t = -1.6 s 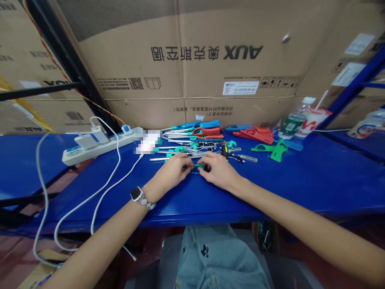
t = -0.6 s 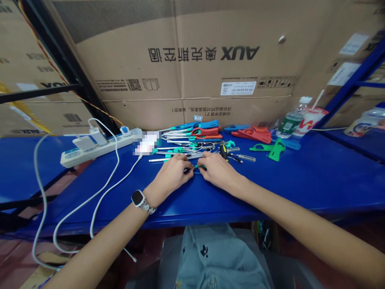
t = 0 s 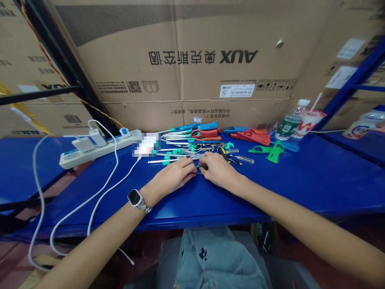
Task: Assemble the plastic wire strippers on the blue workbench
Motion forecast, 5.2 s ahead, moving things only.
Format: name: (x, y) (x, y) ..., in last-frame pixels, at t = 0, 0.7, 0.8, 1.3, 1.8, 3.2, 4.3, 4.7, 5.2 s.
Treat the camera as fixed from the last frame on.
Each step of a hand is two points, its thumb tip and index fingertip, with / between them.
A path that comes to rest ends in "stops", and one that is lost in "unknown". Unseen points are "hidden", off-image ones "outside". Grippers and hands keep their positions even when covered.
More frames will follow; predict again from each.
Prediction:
blue handle assembly with metal tube and green trigger: (197, 169) (197, 170) (197, 169) (197, 169) (198, 170) (200, 170) (191, 169) (187, 170) (187, 170)
left hand: (196, 174)/(196, 177) (191, 170)/(196, 175) (191, 170)/(196, 175) (192, 171)/(196, 175) (192, 170)/(196, 174) (200, 175)/(201, 167) (181, 168)/(184, 169) (183, 170)/(185, 172) (184, 170)/(184, 174)
right hand: (202, 167)/(201, 171) (201, 167)/(200, 170) (201, 167)/(199, 170) (202, 168)/(198, 169) (201, 168)/(196, 171) (208, 176)/(200, 167) (188, 170)/(186, 170) stops

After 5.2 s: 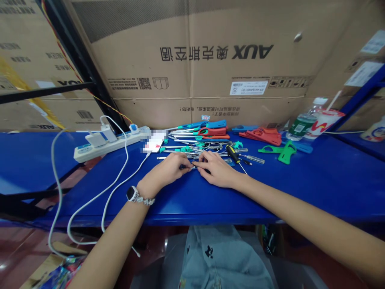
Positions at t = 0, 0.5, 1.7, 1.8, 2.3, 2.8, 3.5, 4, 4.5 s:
blue handle assembly with metal tube and green trigger: (196, 167) (197, 167) (210, 165) (210, 165) (210, 165) (208, 167) (211, 166) (212, 166) (208, 167)
blue plastic handle cover half: hidden hidden (212, 138) (216, 143) (214, 162) (214, 164) (215, 164) (216, 164) (212, 165)
left hand: (192, 167)/(193, 171) (193, 168)/(199, 165) (201, 140)/(201, 140) (203, 145)/(203, 144) (204, 153)/(201, 159) (204, 155)/(201, 161) (216, 172)/(210, 164) (215, 172)/(207, 165) (209, 171)/(206, 163)
right hand: (198, 169)/(191, 168) (200, 167)/(194, 165) (216, 142)/(209, 134) (218, 148)/(211, 139) (218, 169)/(212, 159) (217, 170)/(213, 162) (219, 168)/(213, 162) (218, 168)/(213, 161) (214, 168)/(209, 162)

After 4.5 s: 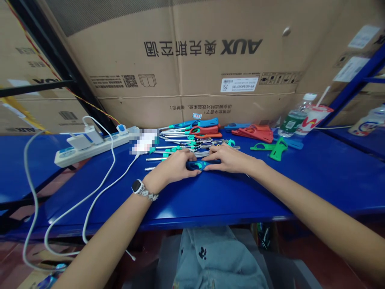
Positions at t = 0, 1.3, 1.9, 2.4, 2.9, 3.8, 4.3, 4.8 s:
blue handle assembly with metal tube and green trigger: (199, 167) (201, 163) (197, 145) (150, 153) (164, 153) (180, 153) (181, 154) (192, 154)
blue plastic handle cover half: (203, 165) (206, 162) (199, 155) (144, 170) hidden hidden hidden (189, 159)
small green plastic collar: hidden hidden (162, 162) (158, 163) (154, 165) (229, 131) (221, 135) (197, 151)
left hand: (200, 171)/(197, 164) (196, 158)/(189, 152) (203, 132)/(205, 143) (170, 149)/(162, 158) unknown
right hand: (205, 168)/(200, 162) (206, 167)/(207, 161) (190, 161)/(195, 148) (189, 168)/(187, 169) (153, 167)/(155, 166) (228, 121)/(229, 130) (219, 129)/(222, 137) (193, 145)/(204, 151)

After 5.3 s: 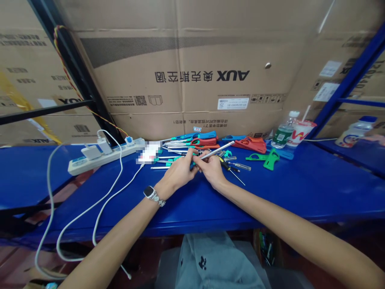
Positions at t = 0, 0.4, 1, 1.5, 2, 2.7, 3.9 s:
blue handle assembly with metal tube and green trigger: (194, 163) (191, 158) (196, 145) (201, 138) (195, 136) stops
blue plastic handle cover half: (191, 167) (189, 162) (199, 158) (208, 139) (202, 135) stops
small green plastic collar: (196, 161) (194, 154) (193, 135) (194, 137) hidden hidden hidden
left hand: (194, 167)/(197, 154) (193, 164)/(196, 150) (199, 132)/(201, 143) (185, 138)/(185, 140) (184, 145)/(187, 147) (185, 145)/(186, 147) (199, 153)/(199, 153)
right hand: (191, 155)/(201, 162) (195, 151)/(198, 155) (200, 161)/(206, 149) (207, 142)/(205, 138) (204, 144)/(200, 142) (206, 147)/(200, 143) (205, 148)/(203, 142)

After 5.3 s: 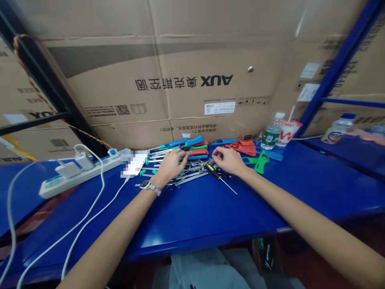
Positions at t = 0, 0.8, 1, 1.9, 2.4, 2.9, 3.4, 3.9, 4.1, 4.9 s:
red plastic handle half, hollow side: hidden (235, 149) (235, 149) (181, 198) (185, 196) stops
red plastic handle cover half: hidden (238, 145) (238, 145) (177, 196) (176, 183) (174, 185) (183, 155) (185, 154) (190, 154) (190, 154)
metal tube with wired inner mechanism: hidden hidden hidden hidden hidden hidden hidden hidden (183, 160) (178, 168)
left hand: (188, 155)/(188, 159) (229, 153)/(231, 149) (227, 152)/(230, 149) (172, 204)/(173, 196) (167, 181)/(170, 185) (159, 180)/(154, 193) (168, 192)/(165, 199) (174, 165)/(178, 164) (174, 159)/(178, 160) (165, 172)/(168, 170)
right hand: (215, 157)/(214, 158) (239, 155)/(235, 147) (238, 155)/(233, 147) (185, 199)/(177, 195) (185, 178)/(178, 178) (193, 197)/(193, 197) (191, 158)/(193, 161) (192, 158)/(191, 158) (196, 162)/(194, 161) (193, 169)/(194, 166)

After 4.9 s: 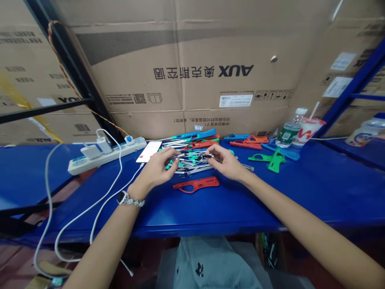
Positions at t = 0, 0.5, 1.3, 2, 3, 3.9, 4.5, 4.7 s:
metal tube with wired inner mechanism: (191, 157) (183, 179) (184, 182) (181, 182) (182, 181) (180, 184) stops
left hand: (179, 160)/(181, 158) (170, 185)/(172, 187) (194, 183)/(197, 183) (192, 185)/(190, 187) (191, 181)/(192, 183) (197, 191)/(198, 192) (195, 192)/(200, 190) (195, 191)/(200, 189)
right hand: (206, 159)/(207, 157) (200, 182)/(197, 181) (200, 182)/(198, 180) (197, 179)/(195, 181) (197, 177)/(191, 173) (198, 179)/(196, 176) (202, 180)/(197, 180) (204, 183)/(198, 182)

